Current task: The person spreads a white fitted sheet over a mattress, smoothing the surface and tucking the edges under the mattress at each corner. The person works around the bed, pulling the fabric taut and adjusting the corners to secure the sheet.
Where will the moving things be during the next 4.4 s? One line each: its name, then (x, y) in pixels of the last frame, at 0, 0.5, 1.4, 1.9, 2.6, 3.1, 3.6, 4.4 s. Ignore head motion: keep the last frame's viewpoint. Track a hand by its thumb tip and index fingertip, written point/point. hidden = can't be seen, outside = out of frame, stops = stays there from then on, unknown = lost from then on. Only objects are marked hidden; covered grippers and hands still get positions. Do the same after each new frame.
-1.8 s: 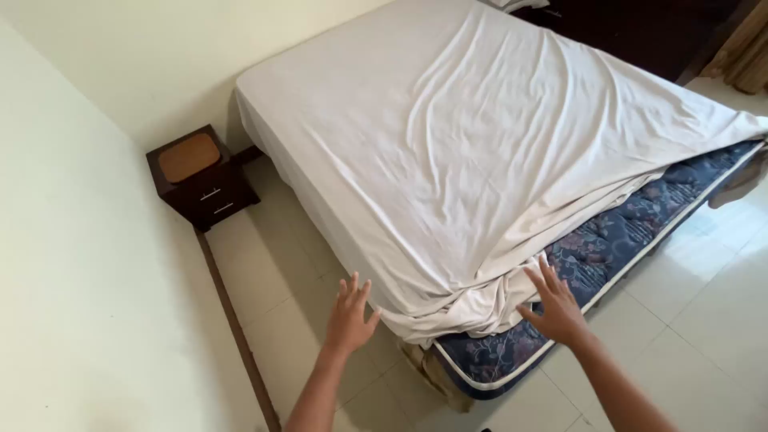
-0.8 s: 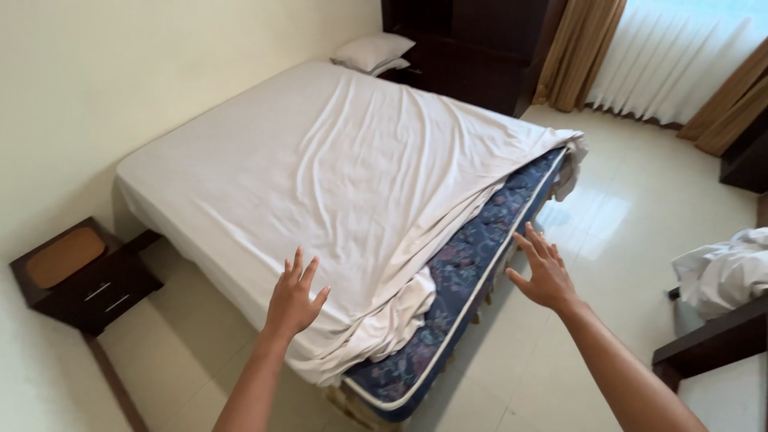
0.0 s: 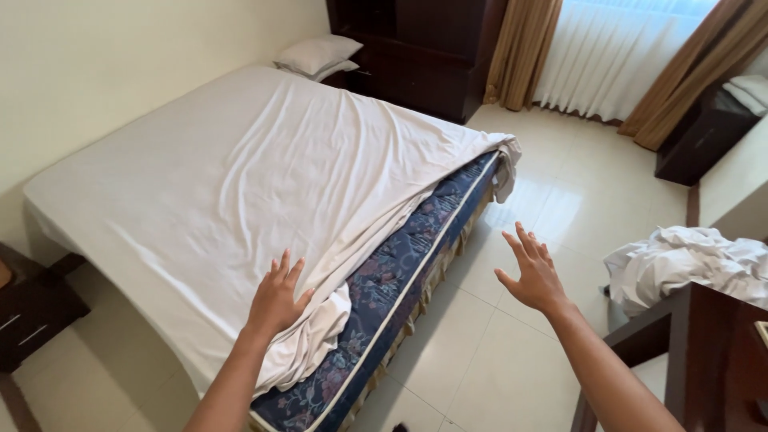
left hand: (311, 291)/(301, 259) (358, 230)/(349, 201) (428, 150)/(418, 130) (463, 136)/(447, 118) (460, 108)/(444, 95) (462, 88)/(446, 79) (477, 78)/(460, 71) (459, 87)/(442, 85)
right hand: (498, 271)/(504, 231) (534, 232)/(543, 196) (566, 146)/(570, 117) (574, 106)/(574, 80) (549, 74)/(545, 53) (527, 61)/(520, 43) (510, 54)/(500, 41) (477, 59)/(464, 51)

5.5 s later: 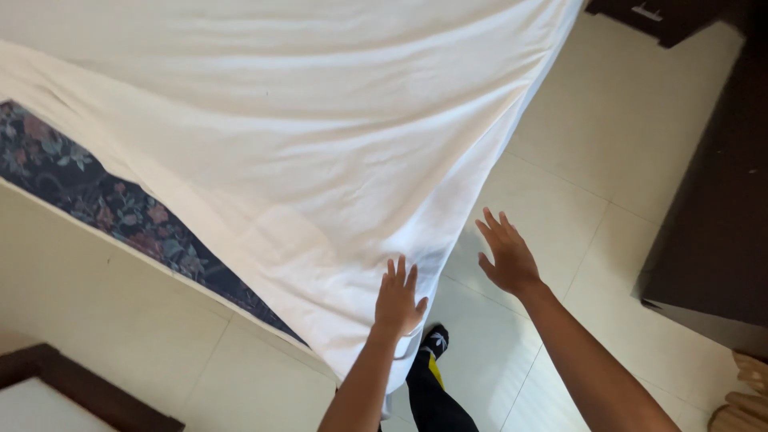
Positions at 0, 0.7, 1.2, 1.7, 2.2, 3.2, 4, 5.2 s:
white fitted sheet: (300, 120) (328, 179) (322, 182) (321, 187) (322, 189) (330, 174) (329, 176) (342, 131)
left hand: (425, 300)/(413, 265) (427, 292)/(423, 266) (422, 288)/(428, 268) (416, 285)/(419, 263) (417, 280)/(416, 257) (415, 277)/(417, 255) (415, 282)/(416, 259) (431, 262)/(432, 252)
right hand: (480, 256)/(478, 222) (447, 253)/(437, 239) (445, 245)/(435, 237) (451, 252)/(438, 248) (438, 248)/(434, 244) (447, 263)/(444, 264) (440, 269)/(439, 247) (441, 239)/(440, 227)

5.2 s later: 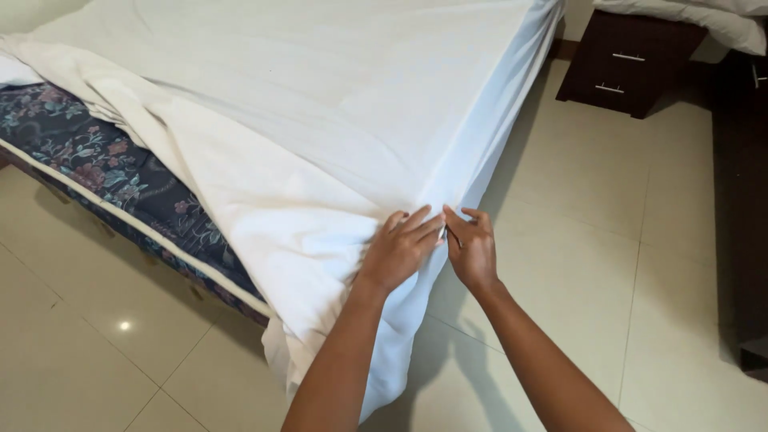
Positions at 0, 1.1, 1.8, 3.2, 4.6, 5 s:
white fitted sheet: (330, 120) (339, 74) (340, 80) (349, 87) (342, 94) (343, 95)
left hand: (438, 242)/(438, 231) (410, 198)/(407, 177) (407, 201)/(412, 200) (382, 206)/(385, 196) (286, 265)/(310, 214) (308, 242)/(326, 204)
right hand: (450, 228)/(445, 207) (439, 216)/(431, 200) (448, 215)/(441, 201) (404, 216)/(400, 195) (372, 238)/(382, 206) (348, 243)/(380, 200)

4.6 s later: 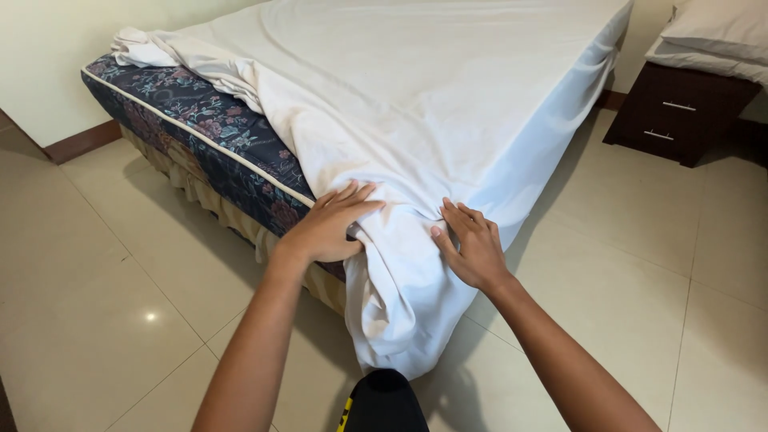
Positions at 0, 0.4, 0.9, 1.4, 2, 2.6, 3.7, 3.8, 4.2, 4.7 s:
white fitted sheet: (426, 102) (425, 103) (423, 101) (412, 101) (414, 104) (425, 106) (423, 119) (423, 120) (423, 125) (423, 132)
left hand: (355, 245)/(382, 203) (374, 230)/(395, 198) (366, 249)/(396, 192) (365, 225)/(400, 177) (386, 195)/(393, 188) (383, 219)/(390, 210) (389, 252)/(394, 239) (385, 253)/(393, 238) (384, 259)/(394, 241) (378, 254)/(391, 239)
right hand: (434, 232)/(444, 208) (413, 232)/(442, 202) (384, 256)/(422, 197) (395, 251)/(420, 199) (396, 251)/(423, 200) (390, 265)/(408, 208) (402, 288)/(398, 251) (402, 290)/(398, 251) (387, 319)/(395, 249) (406, 261)/(413, 229)

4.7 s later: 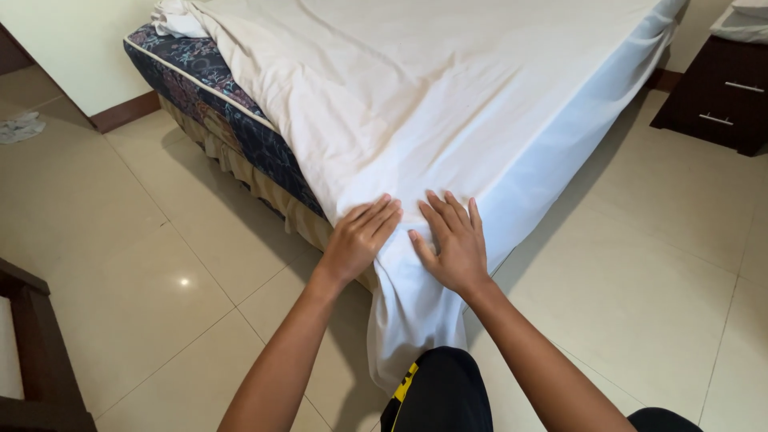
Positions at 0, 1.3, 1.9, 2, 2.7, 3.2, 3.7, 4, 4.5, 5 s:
white fitted sheet: (438, 102) (432, 118) (437, 124) (436, 123) (424, 131) (416, 136) (414, 136) (413, 136) (412, 135) (418, 127)
left hand: (386, 226)/(399, 211) (368, 246)/(376, 225) (355, 246)/(362, 225) (354, 248)/(361, 228) (325, 263)/(337, 243) (327, 274)/(335, 255) (321, 280)/(333, 257) (323, 289)/(343, 262) (331, 283)/(347, 248) (399, 207)/(397, 180)
right hand: (414, 234)/(423, 203) (393, 237)/(396, 195) stops

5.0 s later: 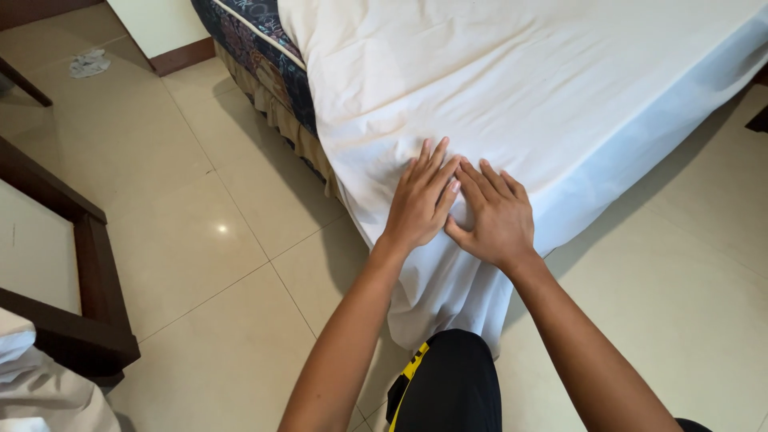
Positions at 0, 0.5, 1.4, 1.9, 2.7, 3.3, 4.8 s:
white fitted sheet: (492, 102) (504, 91) (511, 87) (514, 83) (518, 70) (531, 63) (529, 68)
left hand: (456, 185)/(458, 157) (450, 186)/(453, 162) (472, 209)/(480, 200) (472, 215)/(480, 206) (516, 179)/(508, 172) (522, 209)/(522, 185) (526, 217)/(531, 203)
right hand: (451, 215)/(458, 168) (483, 238)/(493, 187) (483, 232)/(489, 197) (498, 218)/(490, 199) (523, 214)/(522, 192) (531, 201)/(532, 188) (542, 207)/(542, 200)

